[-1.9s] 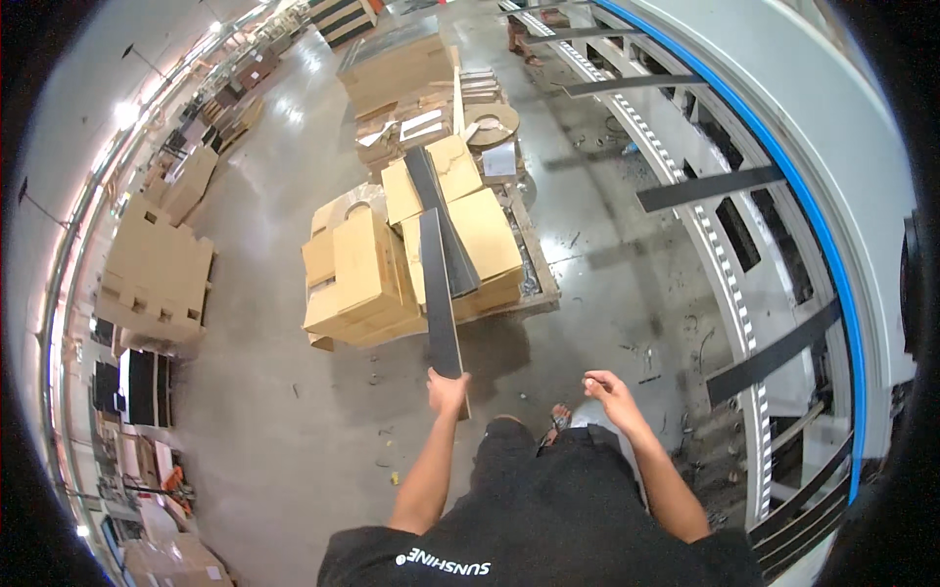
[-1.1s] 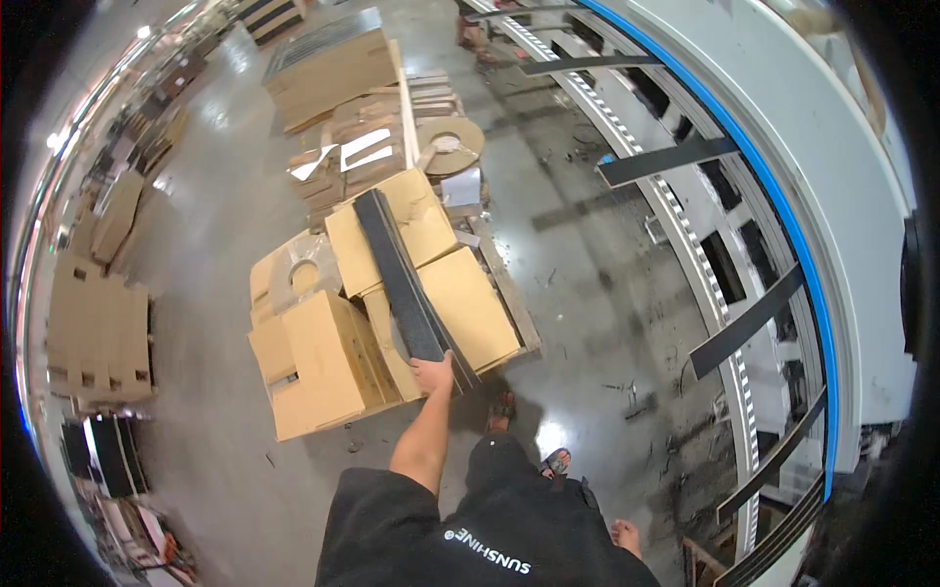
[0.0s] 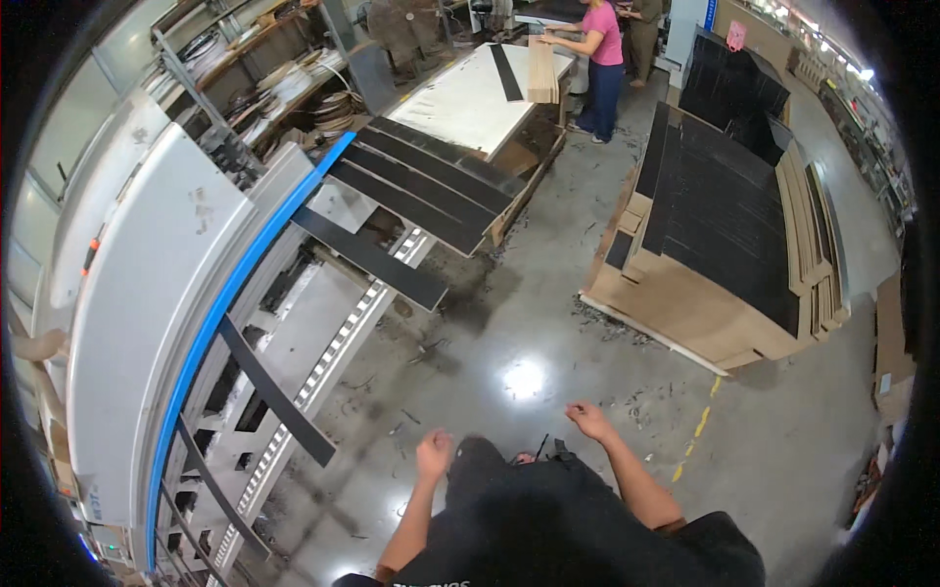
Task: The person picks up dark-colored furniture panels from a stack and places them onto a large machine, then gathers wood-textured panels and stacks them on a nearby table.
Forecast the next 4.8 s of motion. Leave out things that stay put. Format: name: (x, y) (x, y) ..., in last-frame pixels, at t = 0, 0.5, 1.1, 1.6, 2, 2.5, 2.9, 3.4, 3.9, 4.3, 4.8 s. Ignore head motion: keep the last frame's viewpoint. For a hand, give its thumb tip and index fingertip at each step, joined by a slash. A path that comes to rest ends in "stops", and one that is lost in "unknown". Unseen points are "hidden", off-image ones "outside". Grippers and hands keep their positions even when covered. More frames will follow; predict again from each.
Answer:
long black panel: (448, 150) (448, 150) (448, 150) (453, 146) (455, 148) (441, 152) (433, 129) (443, 120) stops
long black panel: hidden hidden (470, 64) (470, 64) (470, 64) (470, 64) (470, 64) (471, 58) (489, 57) stops
left hand: (448, 436)/(442, 432) (485, 279)/(481, 275) (480, 213)/(477, 214) (498, 183)/(491, 187) (513, 174)/(511, 197) (500, 168)/(514, 186) (501, 137)/(483, 140) (447, 103)/(424, 94) (495, 103)/(477, 100) (515, 99)/(494, 94) (508, 105)/(486, 98)
right hand: (566, 410)/(569, 406) (587, 328)/(591, 330) (570, 191)/(570, 201) (532, 176)/(537, 181) (537, 187)/(536, 186) (541, 158)/(543, 166) (545, 149)/(548, 156) (553, 118)/(551, 127) (543, 124)/(540, 136) (546, 126)/(542, 140) (528, 108)/(530, 121)

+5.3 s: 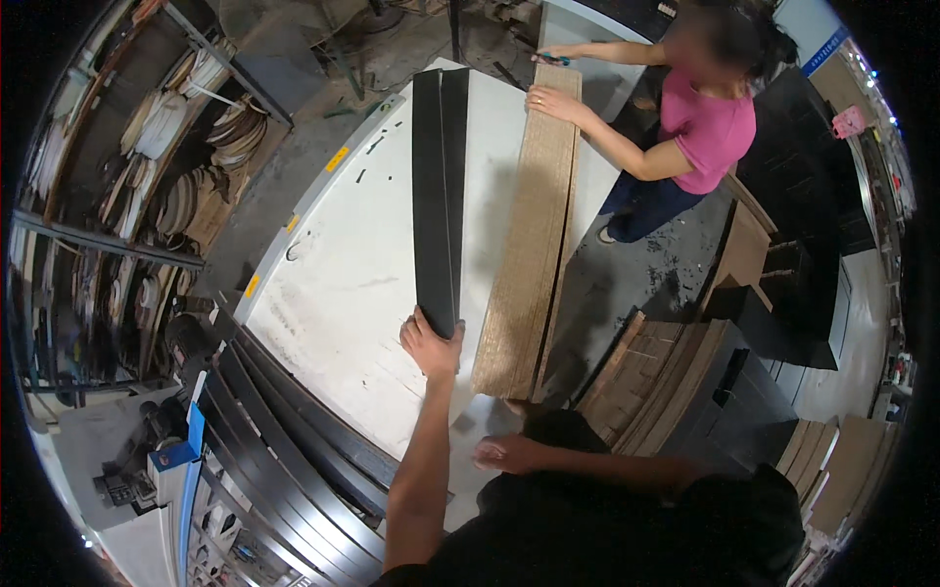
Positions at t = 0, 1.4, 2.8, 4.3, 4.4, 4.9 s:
long black panel: (430, 205) (380, 408) (358, 580) outside outside outside
left hand: (460, 327)/(416, 308) (444, 549)/(383, 539) outside outside outside outside
right hand: (476, 464)/(476, 456) (396, 421)/(400, 416) (279, 479)/(276, 500) outside outside outside

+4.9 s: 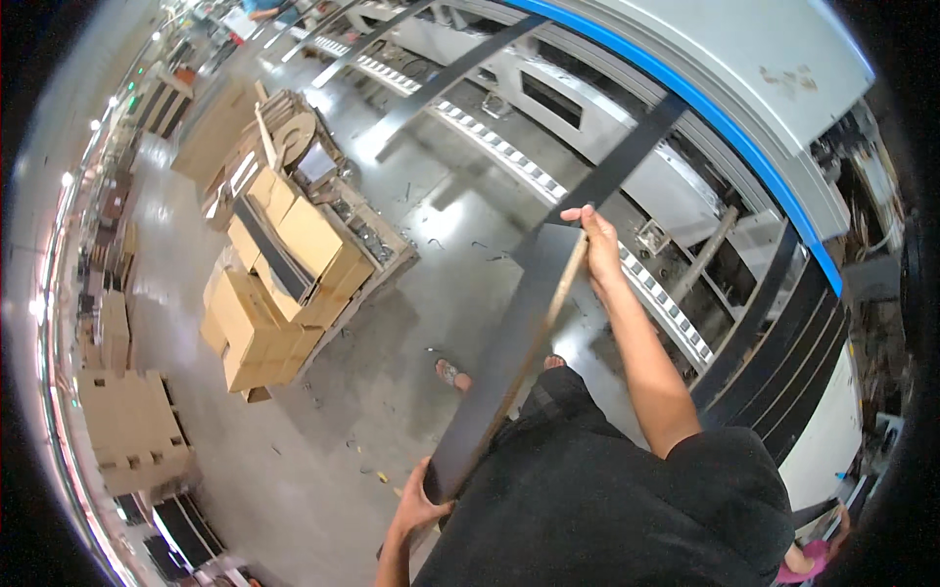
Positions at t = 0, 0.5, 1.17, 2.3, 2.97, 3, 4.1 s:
long black panel: (511, 357) (380, 343) (275, 298) (267, 245) hidden hidden hidden
bundle of black panels with wood-textured edges: hidden hidden hidden hidden (773, 440) (773, 440) (794, 427)
left hand: (455, 501)/(435, 456) (354, 480)/(342, 429) (298, 314)/(284, 319) (312, 230)/(306, 225) (467, 295)/(475, 286) (472, 288)/(478, 277) (755, 347)/(737, 314)
right hand: (586, 209)/(566, 216) (566, 39)/(552, 49) (490, 305)/(502, 316) (400, 293)/(405, 290) (461, 394)/(486, 385) (471, 407)/(493, 397) (720, 527)/(722, 528)

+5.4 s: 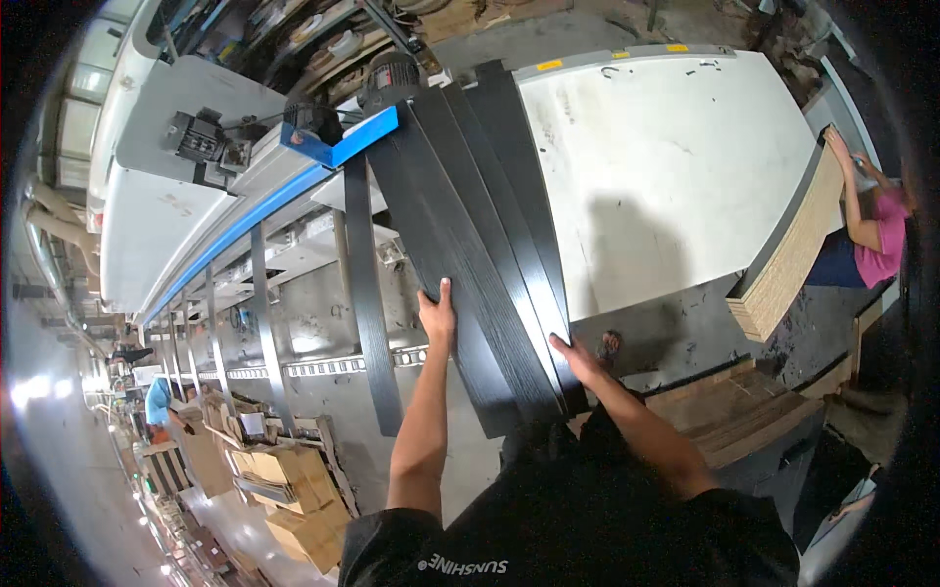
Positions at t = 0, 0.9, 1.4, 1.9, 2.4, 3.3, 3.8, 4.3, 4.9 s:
bundle of black panels with wood-textured edges: (485, 257) (480, 243) (504, 244) (511, 239) (518, 239) (552, 231) (565, 217) (582, 193) (614, 181)
left hand: (448, 279)/(422, 287) (482, 271)/(436, 261) (550, 274)/(496, 245) unknown
right hand: (551, 337)/(562, 336) (556, 337)/(570, 327) (564, 329)/(571, 322) (554, 340)/(564, 319) (564, 338)/(575, 325) (574, 342)/(583, 325) (583, 333)/(594, 315) (593, 297)/(598, 279) (621, 292)/(636, 274)

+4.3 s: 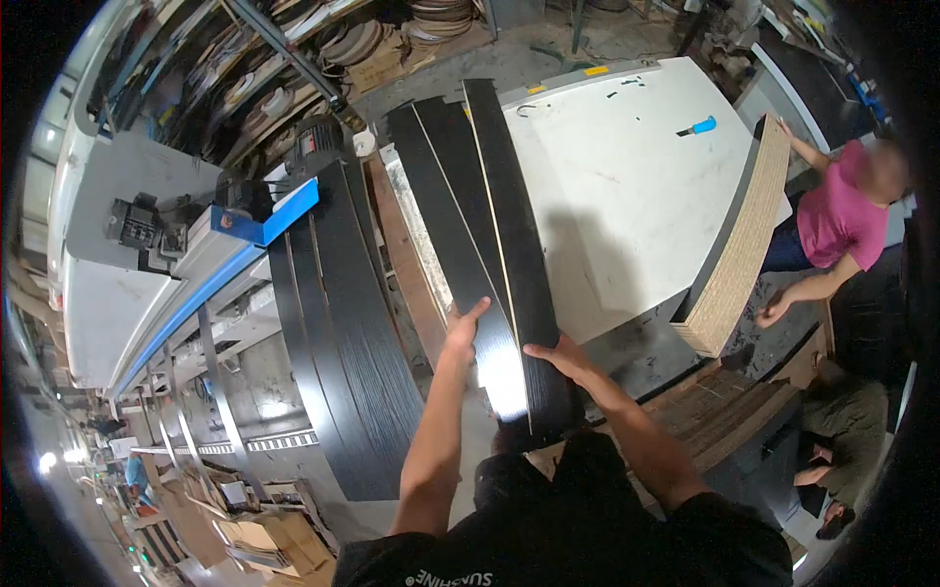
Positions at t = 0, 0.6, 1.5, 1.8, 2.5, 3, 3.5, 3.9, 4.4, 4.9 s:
bundle of black panels with wood-textured edges: (488, 257) (516, 242) (540, 236) (528, 231) (514, 223) (543, 213) (572, 200) (571, 208) (556, 205) (625, 172)
left hand: (487, 300)/(476, 293) (523, 290)/(481, 277) (553, 287)/(493, 264) (518, 286)/(470, 270) (495, 283)/(460, 277) (534, 256)/(506, 260) (578, 211)/(528, 218) (564, 193)/(505, 180) (544, 186)/(483, 160) (589, 164)/(559, 143)
right hand: (526, 347)/(531, 324) (557, 333)/(572, 309) (563, 331)/(586, 298) (546, 328)/(590, 287) (543, 322)/(580, 266) (564, 323)/(588, 268) (580, 301)/(588, 271) (596, 354)/(578, 356) (562, 347)/(532, 365) (584, 349)/(566, 360)

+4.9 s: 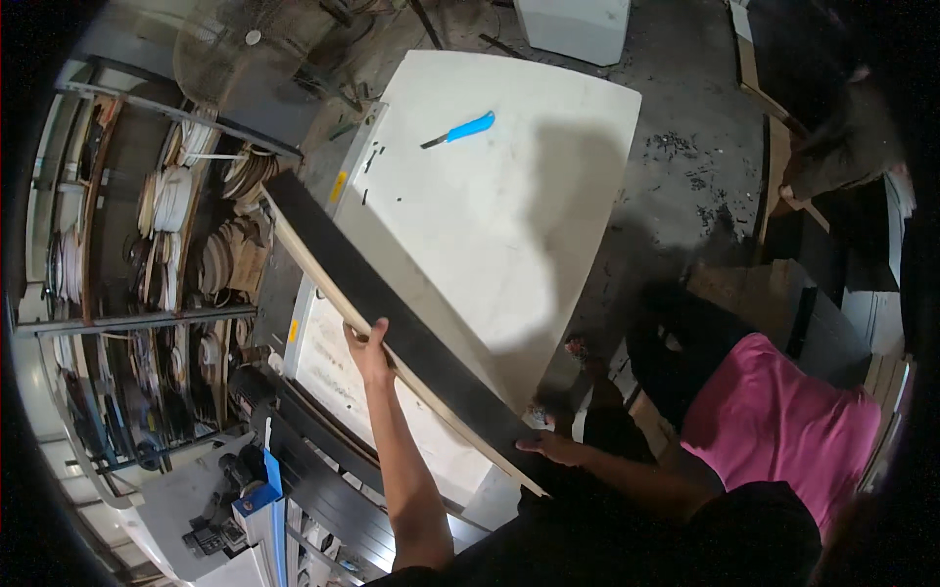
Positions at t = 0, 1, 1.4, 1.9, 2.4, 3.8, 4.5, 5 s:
bundle of black panels with wood-textured edges: (394, 340) (555, 200) (560, 212) (562, 247) (560, 247) (563, 239) stops
left hand: (385, 321)/(358, 312) (554, 165)/(484, 142) (565, 170)/(490, 155) (555, 355)/(529, 341) (517, 416)/(504, 396) (482, 411)/(478, 395) (524, 405)/(519, 381) (552, 447)/(551, 420)
right hand: (514, 446)/(519, 446) (596, 339)/(580, 352) (598, 335)/(584, 342) (612, 352)/(586, 360) (612, 361)/(581, 352) (596, 428)/(575, 415) (584, 518)/(576, 510) (598, 531)/(593, 524)

